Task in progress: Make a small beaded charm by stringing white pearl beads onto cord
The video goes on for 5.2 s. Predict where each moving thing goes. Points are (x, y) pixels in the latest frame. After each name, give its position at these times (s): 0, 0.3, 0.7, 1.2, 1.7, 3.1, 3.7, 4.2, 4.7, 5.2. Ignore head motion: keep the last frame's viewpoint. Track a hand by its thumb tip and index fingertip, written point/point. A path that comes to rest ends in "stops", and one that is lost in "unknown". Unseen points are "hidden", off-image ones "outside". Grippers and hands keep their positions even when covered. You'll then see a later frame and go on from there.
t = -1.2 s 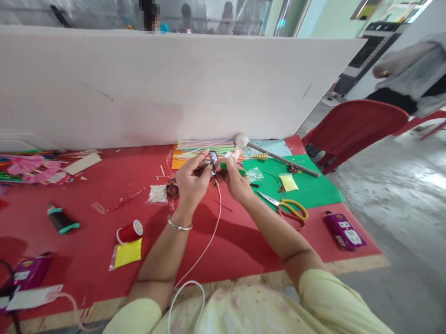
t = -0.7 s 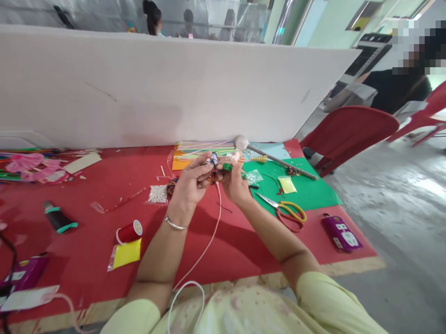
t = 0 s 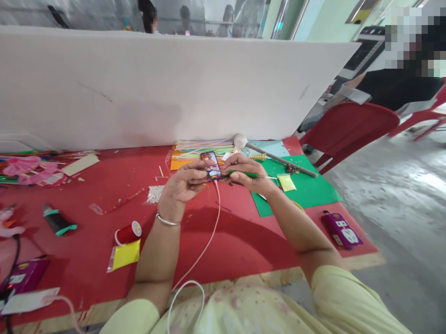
green-handled craft awl: (242, 173) (241, 169) (228, 168) (227, 170) (227, 166) (227, 160) (225, 163) stops
dark red braided charm cord: (215, 179) (219, 185) (210, 173) (208, 166) (206, 171) (207, 167) (209, 174) (213, 175) stops
left hand: (205, 176)/(210, 164) (214, 176)/(216, 166) (207, 161)/(205, 166) (206, 159)/(204, 163) (200, 160)/(200, 161) (205, 164)/(201, 148) (203, 168)/(204, 154) (205, 170)/(207, 156) stops
right hand: (234, 176)/(224, 174) (236, 165)/(225, 177) (221, 160)/(211, 168) (218, 181)/(217, 157) (211, 160)/(210, 172) (227, 149)/(213, 167) (222, 153)/(217, 169) stops

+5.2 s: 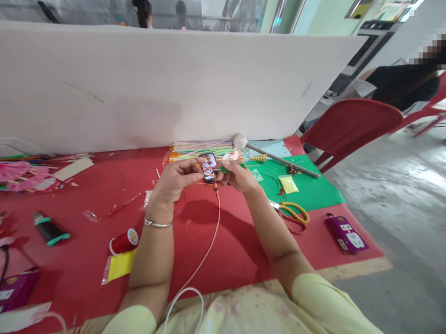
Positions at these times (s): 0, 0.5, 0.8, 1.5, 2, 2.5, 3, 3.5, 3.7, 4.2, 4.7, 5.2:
green-handled craft awl: (228, 169) (228, 168) (228, 169) (236, 169) (236, 169) (237, 169) (235, 169) (235, 169) (235, 169) (236, 169) (239, 171) (236, 175)
right hand: (223, 161)/(219, 172) (222, 161)/(219, 174) (221, 162)/(218, 174) (223, 166)/(219, 178) (223, 166)/(219, 178) (223, 165)/(220, 179) (223, 164)/(221, 178) (223, 164)/(220, 178) (223, 164)/(220, 179) (223, 165)/(221, 179) (221, 166)/(219, 181) (217, 168)/(219, 183)

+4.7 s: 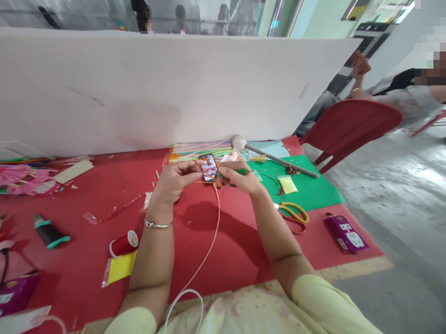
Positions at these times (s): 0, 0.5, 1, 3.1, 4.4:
green-handled craft awl: (238, 172) (235, 176) (231, 179) hidden (233, 180)
dark red braided charm cord: (217, 183) (213, 178) (208, 176) (207, 182) (205, 181)
left hand: (204, 174)/(205, 164) (202, 172)/(200, 161) (199, 168)/(195, 158) (207, 173)/(207, 165) (201, 176)/(203, 165)

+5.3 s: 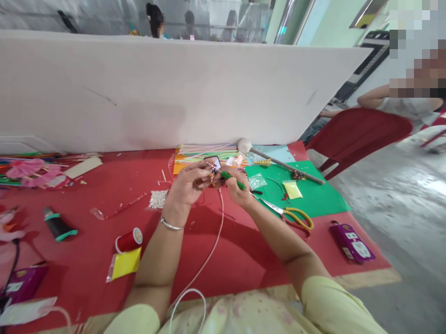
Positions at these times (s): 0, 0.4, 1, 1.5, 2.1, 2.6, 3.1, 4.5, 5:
green-handled craft awl: (233, 180) (234, 179) (234, 184) (237, 185) (244, 177) (236, 180) (234, 181) (249, 182) (237, 172)
dark red braided charm cord: (213, 180) (215, 186) (218, 181) (216, 180) (222, 189) (221, 176) (215, 180) (223, 189) (220, 181)
left hand: (211, 173)/(215, 162) (213, 174)/(214, 163) (215, 176)/(216, 166) (211, 177)/(213, 168) (217, 183)/(220, 173) (219, 169)/(213, 156) (214, 174)/(214, 162) (208, 184)/(218, 175) (221, 171)/(220, 169)
right hand: (231, 181)/(215, 182) (235, 177)/(216, 183) (225, 197)/(217, 176) (228, 192)/(218, 180) (237, 174)/(225, 186) (235, 174)/(221, 179) (235, 183)/(217, 182) (241, 180)/(229, 188) (235, 165)/(222, 178)

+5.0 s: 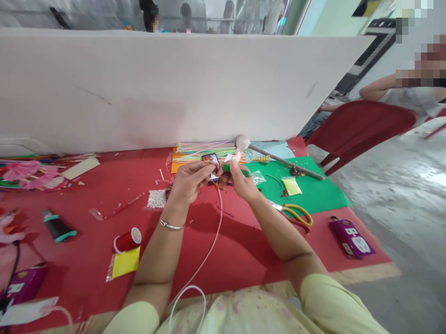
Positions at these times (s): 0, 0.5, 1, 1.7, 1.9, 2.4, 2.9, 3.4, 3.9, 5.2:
green-handled craft awl: (233, 170) (235, 169) (227, 169) (232, 169) (232, 169) (232, 169) (231, 170) (221, 186) (208, 188) hidden
dark red braided charm cord: (217, 179) (213, 178) (211, 178) (215, 177) (214, 177) (213, 178) (211, 178) (211, 195) (205, 198) hidden
left hand: (217, 168)/(216, 166) (212, 164)/(210, 167) (206, 163)/(204, 167) (210, 166)/(208, 170) (210, 166)/(208, 168) (208, 162)/(209, 166) (202, 161)/(208, 164) (202, 189)/(200, 189) (195, 191)/(194, 190) (146, 205)/(149, 199)
right hand: (232, 162)/(219, 176) (222, 169)/(220, 174) (212, 176)/(215, 169) (221, 162)/(215, 177) (220, 163)/(216, 178) (221, 163)/(216, 177) (220, 163)/(216, 179) (211, 184)/(210, 196) (212, 186)/(214, 187) (180, 203)/(179, 185)

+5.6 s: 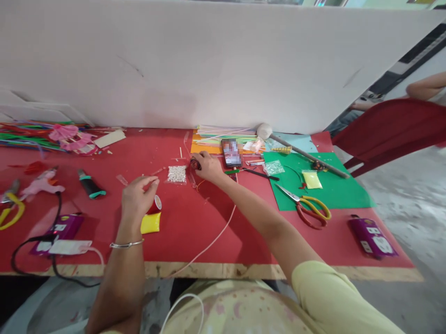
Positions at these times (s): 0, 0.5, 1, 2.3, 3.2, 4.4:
ball of multicolored cord: (196, 163) (206, 158) stops
bag of white pearl beads: (177, 173) (176, 174) (175, 173) (200, 187) (212, 199) (220, 205)
scissors with yellow and red handles: (306, 206) (306, 206) (306, 206) (306, 206) (292, 198) (251, 209)
left hand: (157, 181)/(159, 178) (168, 183)/(169, 181) (170, 184)/(171, 178) (201, 191)/(194, 183) (215, 193)/(213, 189) (227, 202)/(227, 195)
right hand: (197, 169)/(193, 155) (179, 186)/(179, 181) (184, 183)/(185, 183) (211, 179)/(210, 181) (293, 198)/(288, 188) (246, 216)/(243, 197)

